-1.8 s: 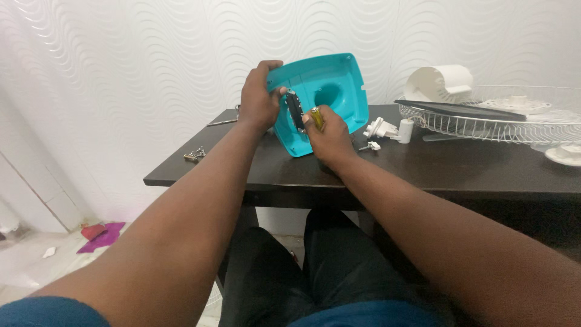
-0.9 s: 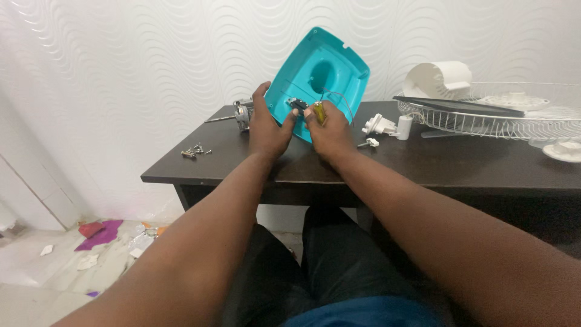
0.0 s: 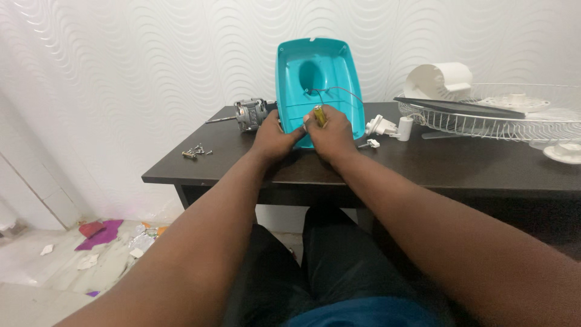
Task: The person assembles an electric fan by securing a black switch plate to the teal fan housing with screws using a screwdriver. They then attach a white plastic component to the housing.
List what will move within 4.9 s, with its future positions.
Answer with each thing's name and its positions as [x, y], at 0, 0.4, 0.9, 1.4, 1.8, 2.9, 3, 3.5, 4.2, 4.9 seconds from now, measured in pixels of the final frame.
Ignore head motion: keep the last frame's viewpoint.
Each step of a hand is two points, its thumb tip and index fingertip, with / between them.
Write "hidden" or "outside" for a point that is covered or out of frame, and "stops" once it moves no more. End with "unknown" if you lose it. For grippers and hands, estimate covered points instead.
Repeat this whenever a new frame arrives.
yellow-handled screwdriver: [320, 117] [314, 121] [314, 121] [311, 125] [315, 120] [310, 128] [317, 123] [319, 122] [317, 121] [309, 127]

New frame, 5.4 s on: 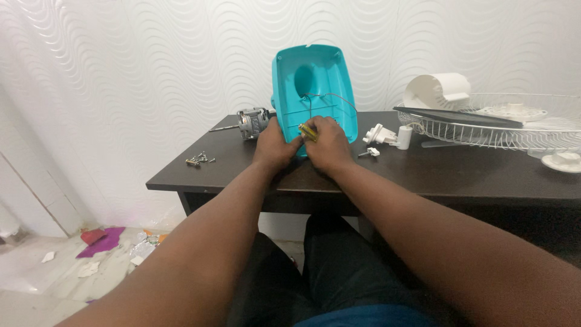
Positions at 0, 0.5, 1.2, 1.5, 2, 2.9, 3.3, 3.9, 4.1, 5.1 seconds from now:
yellow-handled screwdriver: [310, 133] [311, 133] [312, 133] [312, 132] [328, 128] [321, 129] [319, 130] [325, 126] [322, 128] [315, 123]
right hand: [306, 136]/[308, 127] [304, 133]/[313, 129] [304, 134]/[314, 130] [306, 133]/[315, 128] [328, 107]/[321, 127] [307, 128]/[317, 123] [303, 130]/[314, 126] [304, 120]/[320, 135] [300, 122]/[314, 124] [302, 123]/[313, 127]

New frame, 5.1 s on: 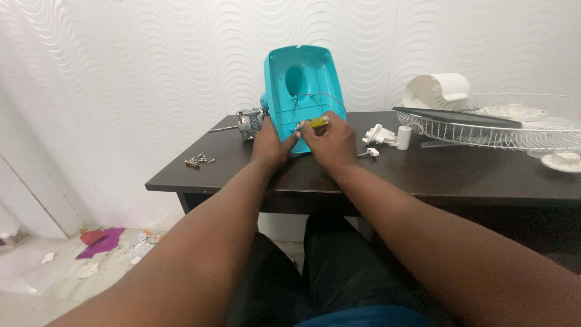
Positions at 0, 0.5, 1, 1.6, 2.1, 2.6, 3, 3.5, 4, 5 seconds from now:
yellow-handled screwdriver: [316, 124] [318, 128] [323, 123] [327, 127] [320, 126] [325, 129] [318, 125] [317, 127] [320, 129] [345, 120]
left hand: [299, 135]/[279, 120] [298, 136]/[277, 120] [299, 136]/[279, 121] [299, 136]/[279, 121] [299, 136]/[278, 121] [299, 136]/[279, 121] [298, 136]/[278, 121] [297, 135]/[278, 120] [298, 136]/[279, 119] [286, 126]/[273, 115]
right hand: [302, 123]/[314, 127] [301, 125]/[309, 126] [308, 119]/[316, 112] [309, 122]/[320, 134] [307, 128]/[314, 125] [308, 122]/[325, 136] [306, 127]/[313, 124] [302, 131]/[310, 124] [302, 125]/[315, 131] [329, 108]/[337, 119]

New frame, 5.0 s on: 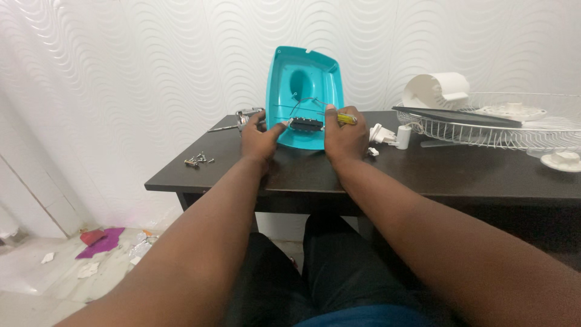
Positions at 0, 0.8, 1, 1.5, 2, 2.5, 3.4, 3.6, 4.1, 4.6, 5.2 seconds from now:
teal fan housing: [304, 99] [289, 104] [294, 102] [291, 107] stops
yellow-handled screwdriver: [344, 118] [332, 119] [333, 121] [319, 130] [324, 128] [320, 134] [321, 133] [322, 132] [324, 130] [331, 128] [335, 127]
left hand: [285, 125]/[272, 114] [241, 107]/[251, 109] [246, 102]/[251, 114] [265, 110]/[254, 116] [250, 115]/[247, 116] stops
right hand: [328, 106]/[337, 118] [321, 108]/[326, 105] [323, 113]/[326, 113] [303, 127]/[306, 134] [311, 128]/[314, 130] [305, 138]/[311, 134] [314, 135]/[323, 129] [312, 135]/[324, 128] [316, 131]/[328, 129] [323, 127]/[334, 127] [328, 122]/[337, 125]

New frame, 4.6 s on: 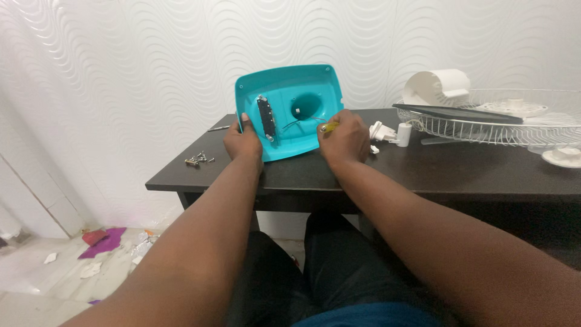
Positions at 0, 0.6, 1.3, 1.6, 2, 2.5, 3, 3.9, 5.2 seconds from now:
yellow-handled screwdriver: [330, 126] [334, 125] [330, 128] [330, 128] [329, 127] [328, 129] [325, 131] [322, 128] [318, 131]
right hand: [323, 126]/[333, 125] [327, 121]/[336, 123] [323, 130]/[332, 126] [324, 128]/[334, 126] [323, 128]/[333, 125] [322, 131]/[333, 128] [317, 131]/[330, 131] [314, 133]/[325, 134] [312, 137]/[324, 133]

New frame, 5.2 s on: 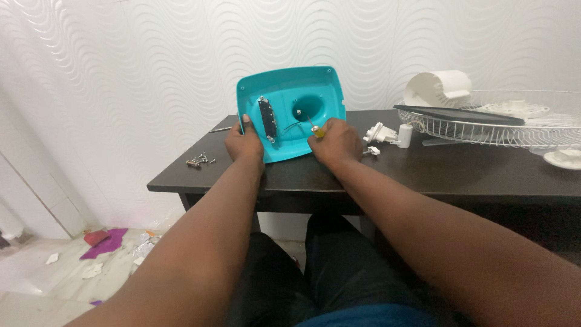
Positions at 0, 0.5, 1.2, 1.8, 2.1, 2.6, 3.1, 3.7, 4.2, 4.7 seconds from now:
yellow-handled screwdriver: [319, 133] [320, 133] [340, 122] [327, 131] [329, 126] [324, 131] [318, 136] [338, 123] [344, 123] [344, 123]
left hand: [246, 116]/[250, 121] [247, 116]/[249, 121] [246, 116]/[250, 122] [248, 115]/[250, 119] [247, 114]/[249, 120] [249, 117]/[242, 124] [248, 114]/[246, 123] [251, 114]/[250, 122] [266, 111]/[242, 112] [312, 141]/[305, 144]
right hand: [313, 138]/[324, 134] [313, 136]/[322, 134] [332, 117]/[337, 114] [318, 136]/[326, 127] [323, 125]/[329, 119] [314, 137]/[330, 124] [316, 144]/[325, 133] [323, 117]/[331, 114] [324, 121]/[334, 115] [324, 120]/[335, 116]

